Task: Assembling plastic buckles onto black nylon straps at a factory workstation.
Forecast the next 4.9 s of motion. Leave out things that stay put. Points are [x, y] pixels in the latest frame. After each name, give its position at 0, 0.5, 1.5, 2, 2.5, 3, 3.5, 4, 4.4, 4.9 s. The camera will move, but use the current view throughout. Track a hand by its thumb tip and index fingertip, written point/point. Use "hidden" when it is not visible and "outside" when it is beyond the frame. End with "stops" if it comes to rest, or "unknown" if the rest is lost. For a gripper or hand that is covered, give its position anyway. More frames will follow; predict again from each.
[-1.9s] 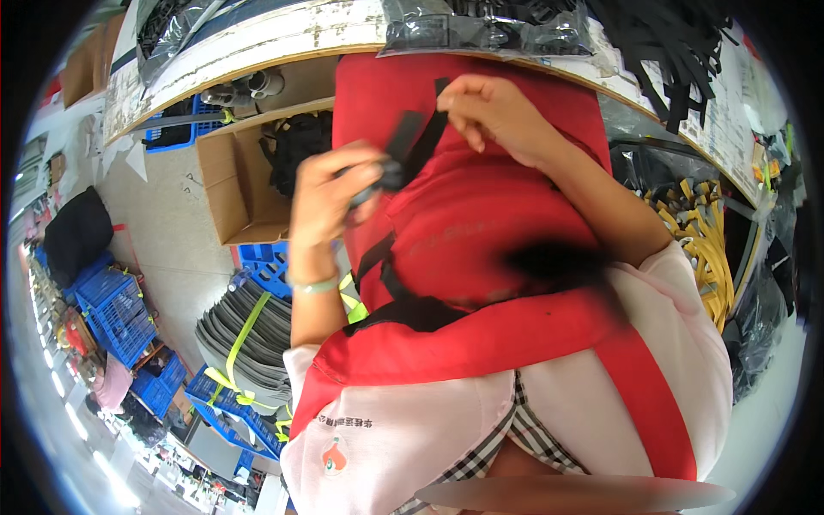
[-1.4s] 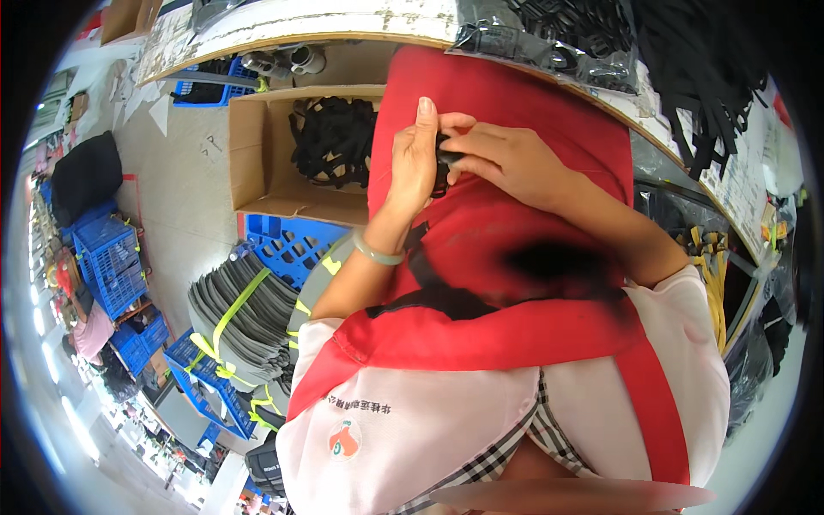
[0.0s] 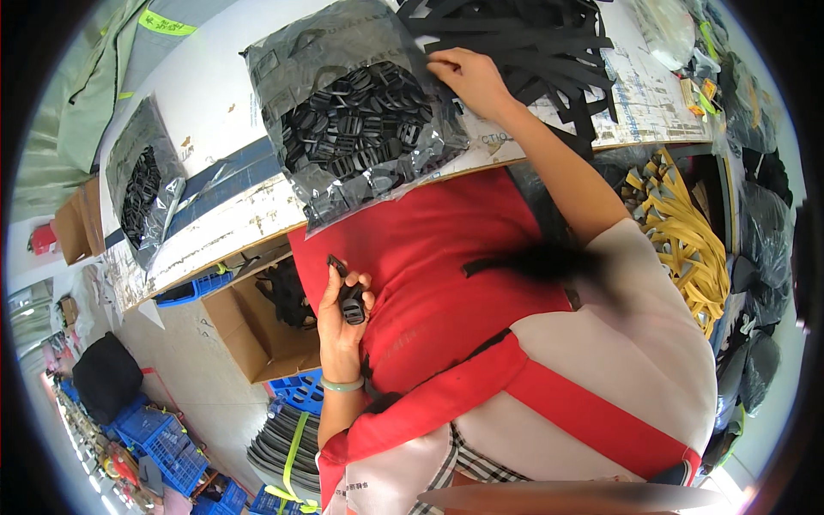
black nylon strap: hidden hidden hidden hidden [414, 273] [400, 263] [374, 259] [372, 256] [332, 305] hidden
black plastic buckle: [337, 265] [360, 255] [371, 251] [376, 252] [355, 239] [360, 249] [361, 244] [361, 252] [290, 352] hidden
handful of black plastic buckles: [352, 304] [367, 291] [372, 296] [374, 295] [346, 280] [351, 287] [357, 294] [337, 285] [316, 313] [296, 339]
left hand: [330, 269]/[347, 265] [351, 259]/[364, 255] [366, 257]/[377, 259] [373, 257]/[382, 258] [355, 252]/[362, 241] [364, 259]/[360, 246] [350, 254]/[354, 244] [361, 265]/[358, 254] [280, 351]/[278, 341] [280, 315]/[278, 305]
right hand: [432, 67]/[433, 58] [430, 68]/[434, 56] [473, 1]/outside [426, 55]/[436, 43] [380, 254]/[390, 265] [368, 236]/[367, 242] [375, 265]/[371, 262] [375, 248]/[387, 254] [374, 195]/[376, 200] [419, 55]/[420, 32]

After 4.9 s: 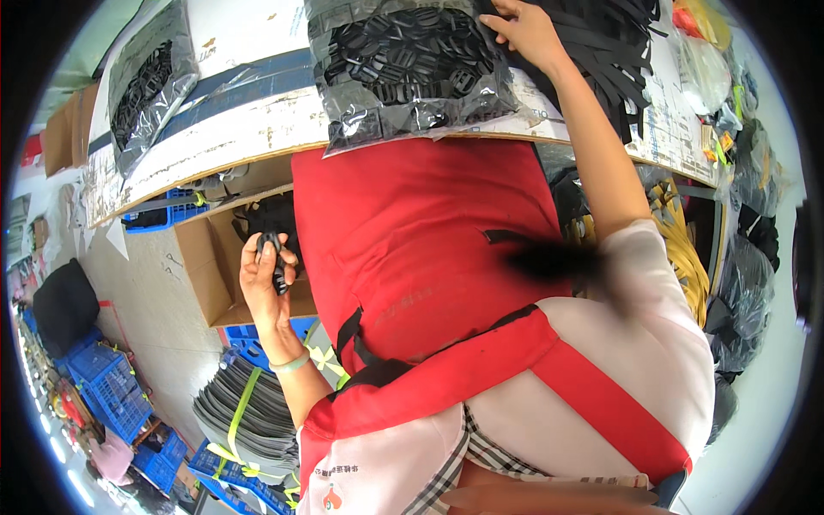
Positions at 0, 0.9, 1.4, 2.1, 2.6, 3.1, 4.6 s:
black nylon strap: hidden [404, 216] [413, 224] [410, 214] [381, 203] [373, 196] hidden
black plastic buckle: [268, 243] [364, 200] [364, 193] [364, 187] [366, 193] [374, 221] hidden
handful of black plastic buckles: [278, 276] [362, 247] [344, 229] [340, 224] [354, 235] [344, 243] [337, 239]
left hand: [266, 244]/[265, 233] [358, 206]/[372, 200] [365, 207]/[366, 194] [365, 205]/[364, 194] [356, 198]/[362, 189] [360, 227]/[365, 218] [355, 213]/[352, 196]
right hand: [486, 17]/outside [377, 203]/[374, 194] [381, 199]/[383, 213] [379, 183]/[368, 184] [391, 207]/[408, 213] [382, 203]/[387, 215] [369, 204]/[370, 218]

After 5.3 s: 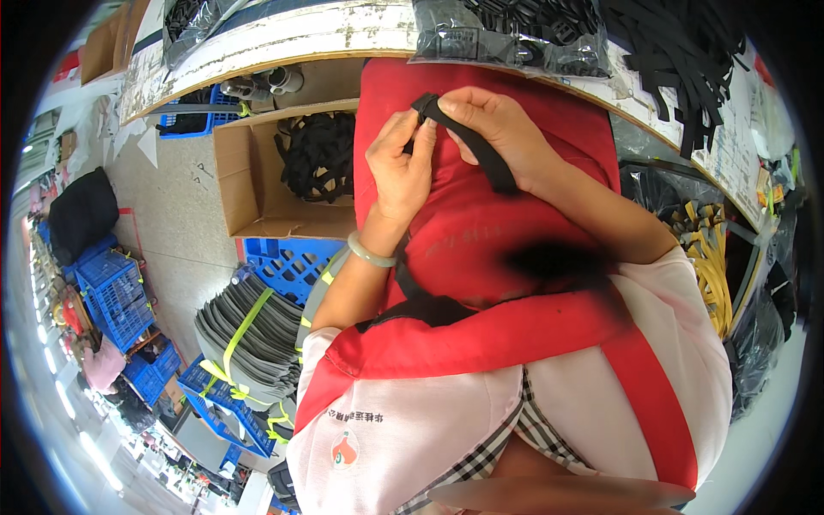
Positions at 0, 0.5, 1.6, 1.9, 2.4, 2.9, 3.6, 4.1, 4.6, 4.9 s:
black nylon strap: [479, 147] [462, 137] [376, 152] hidden hidden hidden hidden hidden hidden hidden
black nylon strap: hidden hidden hidden hidden hidden [614, 28] [522, 144] [512, 130] [483, 114] [483, 121]
black plastic buckle: [426, 108] [434, 118] [301, 190] hidden hidden hidden hidden hidden hidden hidden
black plastic buckle: hidden hidden hidden [359, 158] [436, 125] [458, 124] [483, 99] [476, 99] [471, 103] [472, 107]
black plastic buckle: hidden hidden hidden [364, 189] [400, 172] [440, 155] [443, 127] [446, 136] [449, 145] [430, 131]
handful of black plastic buckles: [409, 157] [415, 162] [258, 222] hidden hidden hidden hidden hidden hidden hidden
left hand: [434, 123]/[429, 110] [420, 116]/[435, 119] [248, 192]/[249, 177] [350, 152]/[356, 130] [431, 134]/[439, 119] [452, 118]/[461, 129] [477, 111]/[479, 100] [474, 119]/[475, 103] [463, 103]/[471, 102] [467, 111]/[469, 101]
right hand: [448, 101]/[438, 111] [451, 123]/[446, 115] [449, 114]/[448, 125] [428, 170]/[410, 152] [451, 129]/[450, 140] [621, 38]/[623, 26] [505, 110]/[501, 126] [498, 89]/[487, 101] [500, 113]/[493, 105] [492, 116]/[490, 110]

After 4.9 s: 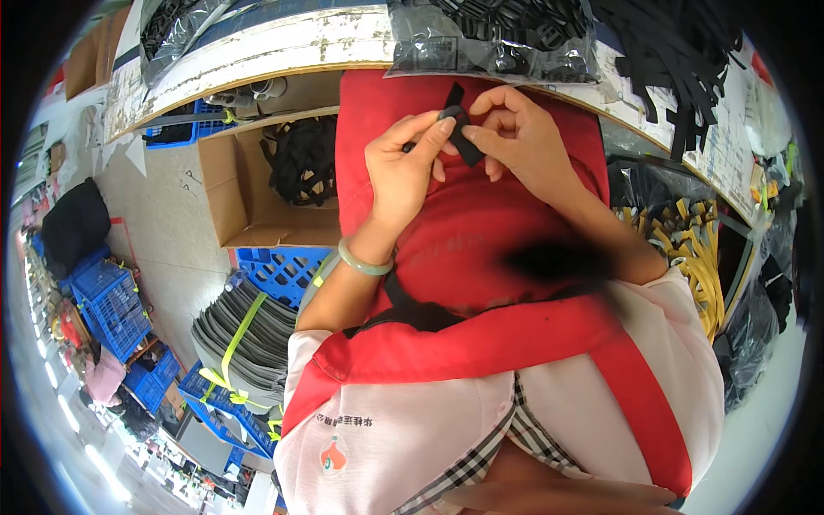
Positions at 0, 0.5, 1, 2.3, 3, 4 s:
black nylon strap: [463, 135] [423, 163] hidden hidden hidden hidden
black nylon strap: hidden hidden hidden [471, 154] [464, 149] [449, 133]
black plastic buckle: [452, 121] [371, 210] hidden hidden hidden hidden
black plastic buckle: [409, 148] [366, 151] [330, 155] [429, 127] [432, 121] [436, 120]
left hand: [447, 126]/[449, 114] [351, 203]/[355, 195] [333, 173]/[334, 139] [428, 139]/[424, 127] [415, 127]/[433, 126] [429, 132]/[429, 117]
right hand: [473, 131]/[471, 123] [487, 107]/[481, 115] [602, 8]/outside [446, 111]/[436, 122] [446, 134]/[438, 119] [454, 132]/[458, 121]

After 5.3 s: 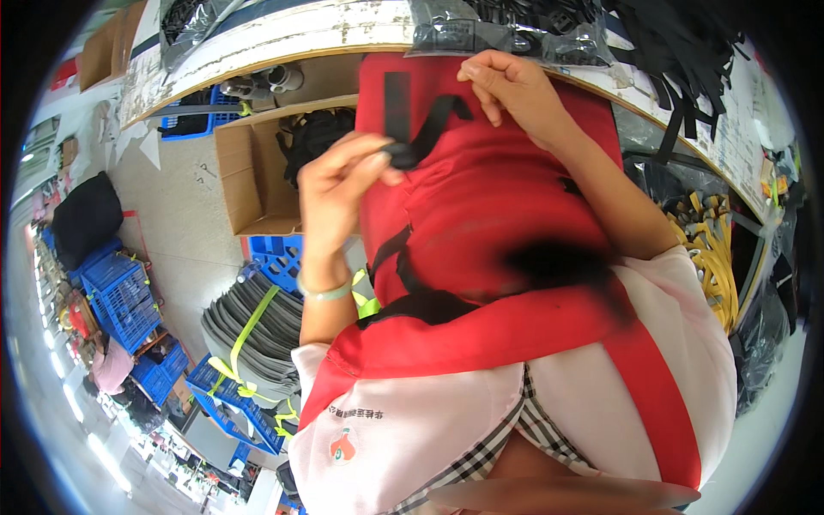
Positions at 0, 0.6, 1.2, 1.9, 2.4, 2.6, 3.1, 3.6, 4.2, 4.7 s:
black nylon strap: hidden hidden hidden hidden hidden hidden [664, 53] [543, 147] [537, 134] [530, 133]
black plastic buckle: hidden hidden hidden [524, 34] [499, 108] [506, 113] [501, 101] [502, 91] [500, 97] [489, 97]
handful of black plastic buckles: hidden outside outside [484, 44] [465, 108] [473, 112] [464, 105] [459, 108] [465, 121] [463, 125]
left hand: [381, 160]/[390, 145] [506, 29]/outside outside [511, 17]/[515, 20] [496, 109]/[500, 93] [503, 115]/[505, 109] [499, 104]/[500, 102] [498, 103]/[499, 95] [491, 108]/[489, 96] [491, 114]/[487, 103]
right hand: [470, 74]/[460, 84] [455, 151]/[455, 154] [462, 143]/[461, 145] [530, 45]/[522, 47] [513, 101]/[503, 129] [559, 93]/[553, 99] [673, 58]/[670, 46] [528, 98]/[522, 114] [521, 84]/[513, 72] [510, 85]/[497, 75]

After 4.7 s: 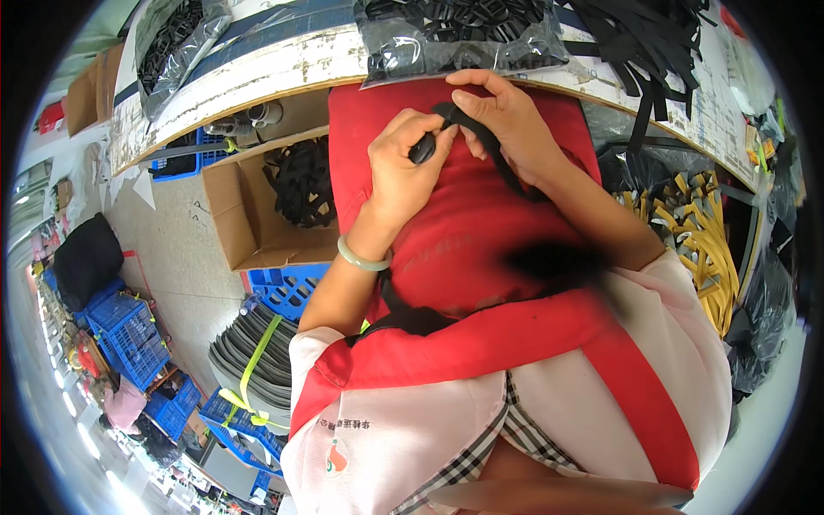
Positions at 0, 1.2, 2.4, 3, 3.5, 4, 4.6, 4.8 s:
black nylon strap: [489, 145] [443, 151] hidden hidden hidden hidden hidden hidden
black nylon strap: hidden hidden hidden [623, 52] [503, 172] [502, 158] [458, 140] [446, 139]
black plastic buckle: [444, 116] [435, 136] hidden hidden hidden hidden hidden hidden
black plastic buckle: hidden hidden [426, 144] [437, 131] [445, 114] [443, 112] [437, 115] [436, 120]
handful of black plastic buckles: [422, 148] [390, 157] [402, 180] [419, 172] [414, 149] [408, 149] [402, 145] [401, 147]
left hand: [449, 132]/[444, 122] [426, 140]/[428, 131] [423, 145]/[431, 156] [424, 129]/[442, 134] [447, 134]/[451, 117] [440, 129]/[441, 121] [429, 116]/[432, 112] [432, 124]/[434, 115]
right hand: [462, 101]/[450, 92] [451, 122]/[448, 139] [515, 109]/[511, 96] [646, 43]/[641, 27] [462, 120]/[464, 139] [462, 104]/[450, 112] [460, 128]/[460, 116] [452, 116]/[449, 114]

